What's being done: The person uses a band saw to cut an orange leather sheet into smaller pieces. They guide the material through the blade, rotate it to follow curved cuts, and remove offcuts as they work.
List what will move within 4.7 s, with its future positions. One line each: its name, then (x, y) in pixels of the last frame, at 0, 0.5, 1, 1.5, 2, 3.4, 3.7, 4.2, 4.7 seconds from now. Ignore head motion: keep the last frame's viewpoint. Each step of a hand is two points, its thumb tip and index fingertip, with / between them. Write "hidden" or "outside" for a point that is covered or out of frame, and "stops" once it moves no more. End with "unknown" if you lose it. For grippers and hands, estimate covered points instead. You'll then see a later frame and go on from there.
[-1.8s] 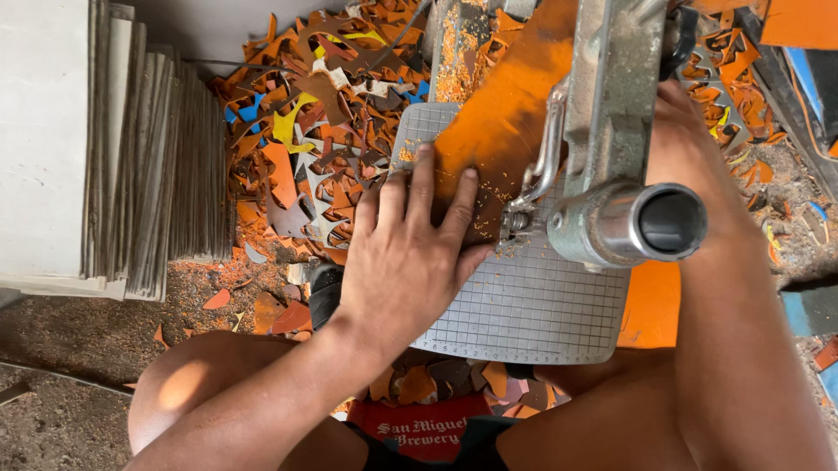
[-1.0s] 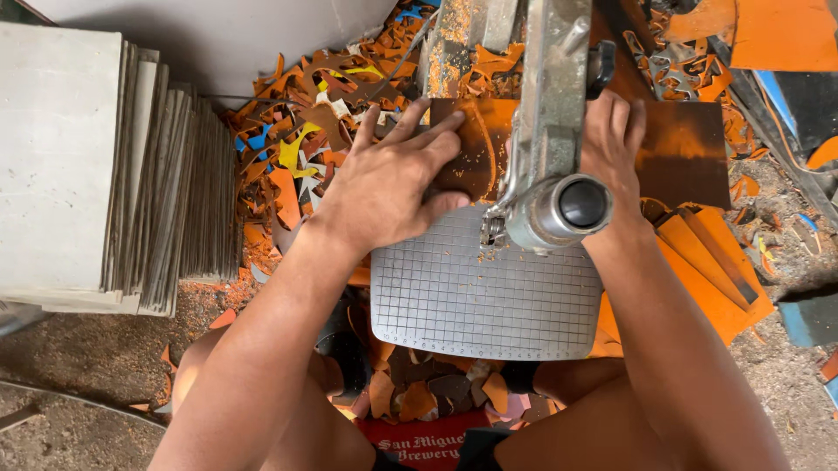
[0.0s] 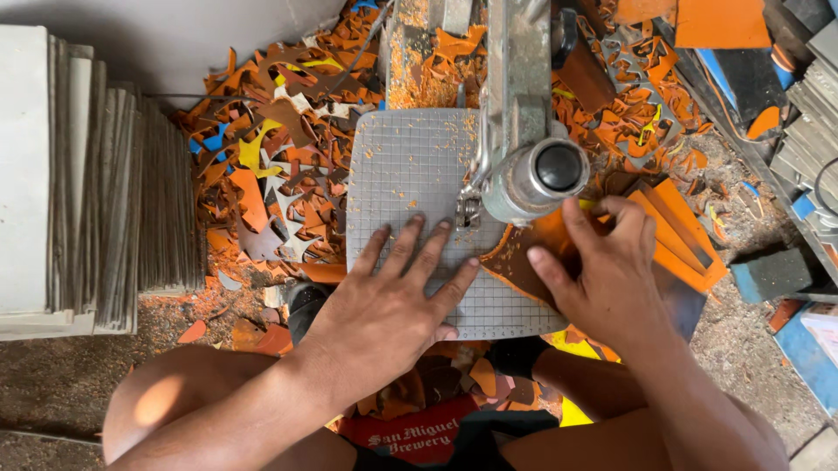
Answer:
long orange-brown leather sheet: (570, 255) (542, 279) (532, 282) (537, 281) (537, 286) (537, 286) (536, 287) (534, 290) (517, 288)
left hand: (453, 322)/(468, 256) (436, 343)/(442, 266) (431, 325)/(443, 269) (418, 305)/(436, 271) (415, 308)/(435, 271) (421, 306)/(439, 263) (425, 307)/(441, 263) (420, 302)/(437, 260) (420, 284)/(431, 243)
right hand: (529, 258)/(565, 195) (531, 269)/(559, 213) (526, 341)/(532, 244) (536, 349)/(564, 226) (514, 371)/(584, 243) (511, 369)/(587, 246) (511, 370)/(587, 246) (516, 362)/(570, 235) (488, 335)/(542, 251)

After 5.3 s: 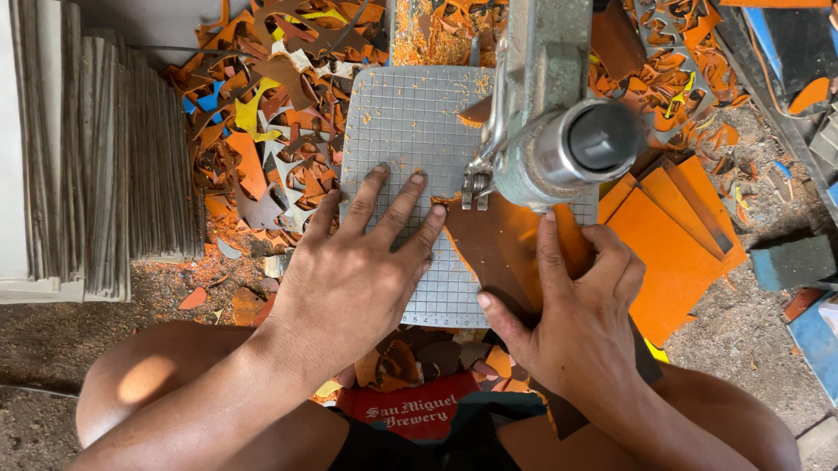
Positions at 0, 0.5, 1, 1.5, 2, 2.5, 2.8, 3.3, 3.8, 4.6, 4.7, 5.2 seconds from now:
long orange-brown leather sheet: (524, 268) (528, 264) (532, 252) (550, 236) (558, 229) (558, 234) (558, 236) (550, 243) (539, 258) (520, 265) (507, 270) (460, 272)
left hand: (416, 257)/(430, 214) (421, 259)/(432, 211) (422, 253)/(431, 208) (407, 255)/(437, 213) (405, 251)/(443, 207) (410, 247)/(445, 197) (413, 236)/(445, 188) (413, 219)/(452, 168) (441, 196)/(470, 147) (485, 438)/(501, 329) (445, 403)/(478, 335) (441, 410)/(385, 286)
right hand: (487, 305)/(550, 222) (485, 303)/(548, 233) (495, 289)/(548, 221) (524, 273)/(559, 170) (535, 261)/(555, 172) (529, 264)/(565, 158) (517, 258)/(566, 157) (504, 258)/(578, 184) (508, 318)/(564, 223) (512, 298)/(542, 238) (535, 300)/(534, 251) (554, 287)/(538, 254)

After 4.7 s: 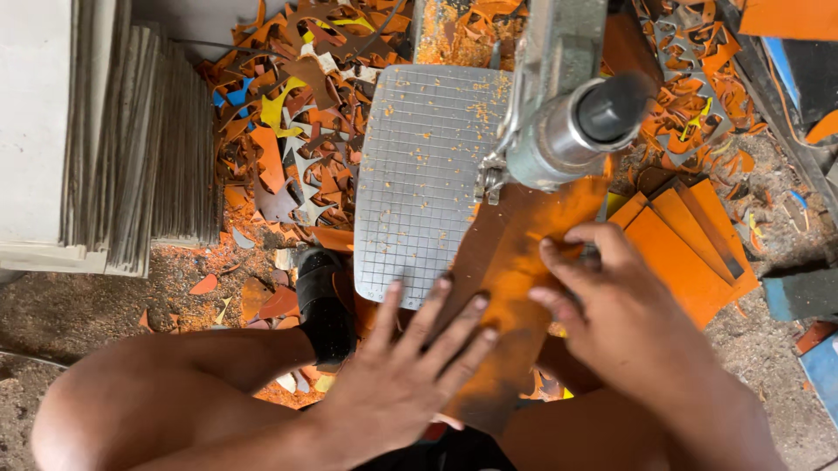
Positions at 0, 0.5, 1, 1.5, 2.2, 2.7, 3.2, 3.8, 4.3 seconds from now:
long orange-brown leather sheet: (513, 268) (468, 265) (458, 260) (449, 248) (445, 231) (441, 215) (438, 200) (433, 178) (440, 155)
left hand: (444, 395)/(481, 329) (440, 397)/(394, 272) (449, 331)/(402, 231) (435, 316)/(400, 213) (433, 294)/(402, 190) (424, 276)/(404, 170) (422, 263)/(409, 155) (416, 241)/(417, 134) (408, 221)/(426, 126)
right hand: (539, 299)/(541, 251) (559, 288)/(545, 254) (560, 276)/(539, 255) (560, 277)/(533, 252) (549, 269)/(533, 235) (535, 267)/(533, 227) (531, 255)/(536, 217) (525, 245)/(540, 217) (516, 243)/(535, 215)

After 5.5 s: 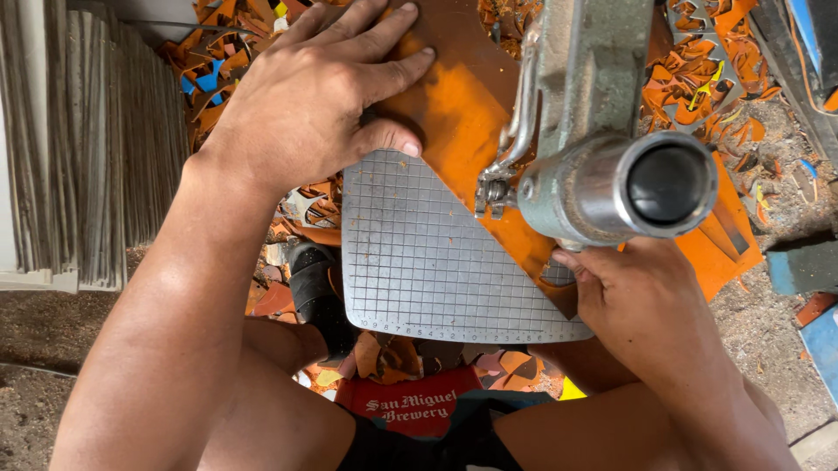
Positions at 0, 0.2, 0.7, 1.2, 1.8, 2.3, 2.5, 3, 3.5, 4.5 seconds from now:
long orange-brown leather sheet: (458, 111) (462, 106) (473, 95) (491, 64) (526, 146) (573, 153) (571, 153) (578, 145) (580, 130) (515, 65)
left hand: (410, 156)/(422, 56) (413, 152)/(422, 53) (424, 131)/(434, 29) (453, 99)/outside (491, 339)/(474, 265) (440, 315)/(449, 247) (435, 311)/(447, 244) (432, 293)/(446, 228) (438, 281)/(452, 214) (446, 218)/(453, 157)
right hand: (577, 267)/(560, 255) (577, 260)/(560, 246) (584, 254)/(570, 251) (556, 250)/(556, 223) (522, 274)/(564, 233) (513, 276)/(537, 245) (514, 272)/(538, 243) (507, 258)/(537, 231) (512, 238)/(538, 203) (546, 167)/(568, 109)

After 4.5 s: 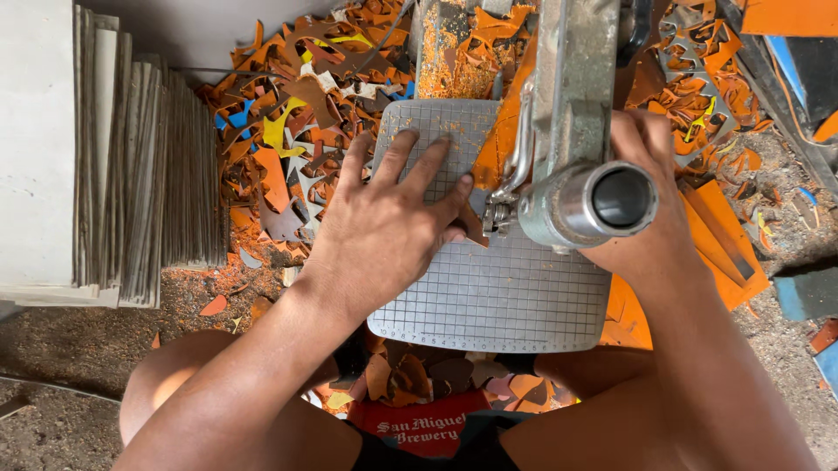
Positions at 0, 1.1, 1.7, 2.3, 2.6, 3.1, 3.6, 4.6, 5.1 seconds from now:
long orange-brown leather sheet: (517, 105) (446, 79) (398, 90) (403, 232) (421, 242) (421, 226) (426, 209) (430, 202) (433, 199)
rounded orange leather cutout: hidden (559, 324) (499, 346) hidden hidden hidden hidden hidden hidden
left hand: (458, 238)/(464, 183) (406, 276)/(393, 258) (401, 257)/(429, 234) (373, 321)/(399, 237) (400, 336)/(411, 263) (398, 309)/(403, 247) (395, 293)/(404, 231) (382, 285)/(396, 230) (390, 277)/(400, 224)
right hand: (547, 192)/(565, 141) (614, 332)/(593, 320) (512, 384)/(507, 335) (546, 281)/(541, 268) (530, 291)/(576, 242) (519, 267)/(552, 221) (523, 256)/(550, 218) (521, 263)/(554, 225) (521, 252)/(548, 222)

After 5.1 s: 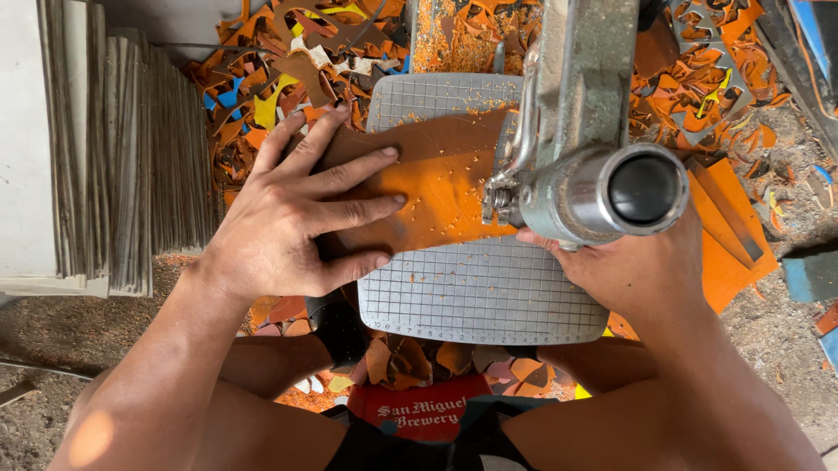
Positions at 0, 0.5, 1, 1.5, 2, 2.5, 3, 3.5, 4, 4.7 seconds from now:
long orange-brown leather sheet: (429, 183) (420, 198) (419, 199) (424, 217) (447, 248) (490, 269) (503, 275) (508, 262) (511, 256) (509, 246)
left hand: (385, 267)/(394, 210) (406, 287)/(403, 225) (431, 300)/(413, 235) (497, 341)/(443, 257) (615, 390)/(526, 289) (723, 432)/(666, 372) (560, 422)/(576, 404) (398, 293)/(424, 256) (412, 282)/(431, 247) (415, 265)/(431, 230)
right hand: (522, 239)/(551, 206) (567, 215)/(603, 162) (567, 163)/(594, 152) (545, 152)/(565, 129) (554, 191)/(559, 170) (621, 225)/(629, 203) (607, 297)/(645, 244) (487, 360)/(523, 283) (510, 330)/(525, 279) (523, 308)/(531, 255)

